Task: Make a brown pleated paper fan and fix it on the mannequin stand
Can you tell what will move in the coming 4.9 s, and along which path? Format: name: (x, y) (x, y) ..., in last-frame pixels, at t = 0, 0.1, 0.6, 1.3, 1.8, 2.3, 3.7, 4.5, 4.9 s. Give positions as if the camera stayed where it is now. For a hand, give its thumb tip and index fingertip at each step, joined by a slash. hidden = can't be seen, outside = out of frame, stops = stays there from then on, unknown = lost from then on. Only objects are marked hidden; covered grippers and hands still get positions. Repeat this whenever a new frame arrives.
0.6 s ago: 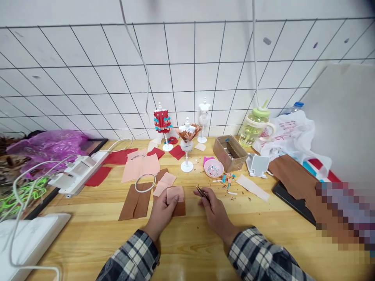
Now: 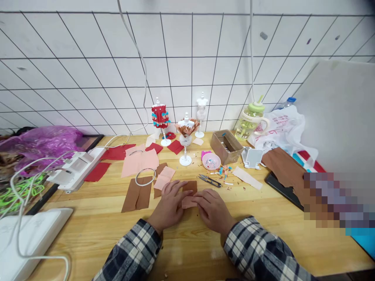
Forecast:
brown and pink layered paper: (189, 194) (189, 194) (192, 194) (192, 192) (191, 193) (197, 194) (190, 189) (193, 191) (196, 195)
left hand: (179, 205)/(193, 192) (176, 206)/(189, 196) (188, 214)/(191, 207) (181, 207)/(183, 203) (189, 207)/(190, 208) (200, 203)/(200, 200) (193, 196)/(191, 183) (194, 195)/(193, 191) (190, 197)/(191, 194)
right hand: (200, 207)/(191, 202) (195, 214)/(190, 209) (197, 209)/(196, 209) (197, 208)/(196, 207) (196, 209)/(195, 204) (202, 189)/(201, 188) (197, 196)/(197, 197) (197, 195)/(195, 191) (201, 195)/(197, 189)

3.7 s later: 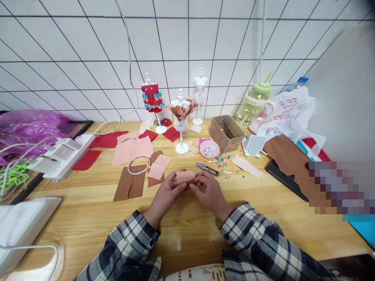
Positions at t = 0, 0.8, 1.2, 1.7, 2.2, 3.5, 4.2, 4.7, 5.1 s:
brown and pink layered paper: (185, 178) (188, 179) (191, 184) (191, 190) (190, 185) (191, 184) (190, 187) stops
left hand: (188, 185)/(186, 171) (189, 183)/(188, 179) (185, 185)/(186, 183) (187, 183)/(186, 175) (186, 182)/(181, 171) (189, 188)/(188, 182) (187, 185)/(187, 184) (190, 185)/(189, 189) (188, 185)/(189, 189)
right hand: (192, 185)/(192, 186) (193, 184)/(190, 180) (196, 184)/(192, 177) (198, 186)/(192, 186) (194, 186)/(192, 172) (195, 184)/(194, 180) (195, 185)/(191, 185) stops

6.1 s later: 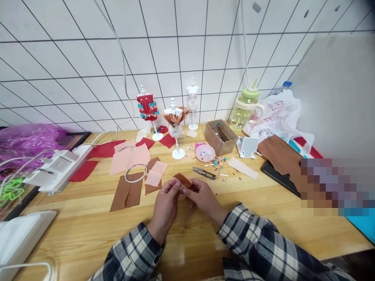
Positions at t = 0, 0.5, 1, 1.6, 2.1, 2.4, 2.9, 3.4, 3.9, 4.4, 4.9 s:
brown and pink layered paper: (183, 181) (185, 184) (175, 180) (172, 179) (172, 177) (172, 178) (174, 179) stops
black thread snips: (204, 173) (204, 173) (202, 172) (191, 189) (187, 187) (192, 197) (185, 190) stops
left hand: (181, 183)/(180, 182) (188, 189)/(187, 189) (179, 183)/(177, 185) (177, 182)/(174, 184) (177, 181)/(174, 183) (176, 181)/(173, 183) (178, 182)/(176, 184) stops
right hand: (180, 190)/(182, 188) (186, 192)/(190, 193) (202, 176)/(203, 172) (194, 197)/(190, 189) (188, 190)/(182, 195) (189, 186)/(184, 196) (186, 196)/(183, 197) (186, 194)/(185, 199) (186, 195)/(185, 200) (186, 193)/(186, 200) (188, 190)/(185, 199)

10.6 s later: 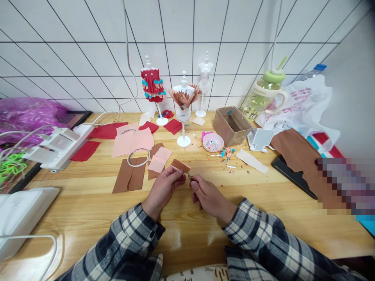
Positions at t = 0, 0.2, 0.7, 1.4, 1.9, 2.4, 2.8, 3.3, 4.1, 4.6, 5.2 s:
brown and pink layered paper: (180, 167) (182, 167) (184, 168) (183, 171) (183, 169) (185, 171) (185, 171) (183, 170) (188, 176) (181, 169) (183, 171)
black thread snips: (190, 180) (191, 179) (191, 180) (193, 180) (193, 180) (194, 180) (194, 181) (197, 177) (204, 176) (190, 181) (192, 182)
left hand: (184, 172)/(182, 174) (186, 172)/(184, 175) (188, 173)/(185, 176) (187, 176)/(186, 177) (187, 175)/(186, 174) (189, 177)/(188, 177) (189, 178)/(187, 177) (187, 175)/(186, 175) (197, 182)/(193, 183) (187, 174)/(184, 177) (189, 176)/(188, 179)
right hand: (191, 182)/(190, 188) (191, 181)/(190, 187) (192, 180)/(190, 186) (195, 180)/(193, 188) (195, 180)/(193, 189) (194, 179)/(195, 190) (193, 181)/(195, 192) (195, 181)/(197, 187) (195, 181)/(197, 180) (189, 188)/(190, 190) (188, 186)/(188, 187)

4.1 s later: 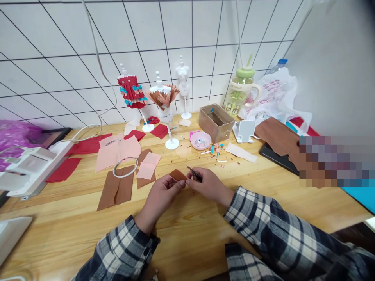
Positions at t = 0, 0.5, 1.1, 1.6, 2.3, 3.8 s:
brown and pink layered paper: (178, 176) (169, 170) (172, 172) (169, 171) (173, 173) (168, 170)
black thread snips: (195, 174) (181, 182) (183, 182) (183, 181) (185, 182) (189, 188)
left hand: (187, 182)/(184, 183) (175, 174)/(173, 178) (178, 175)/(177, 180) (175, 174)/(174, 176) (180, 179)/(179, 178) (175, 174)/(172, 176)
right hand: (186, 181)/(188, 180) (180, 189)/(182, 191) (179, 188)/(180, 189) (184, 182)/(186, 190) (185, 180)/(189, 192) (183, 180)/(184, 189)

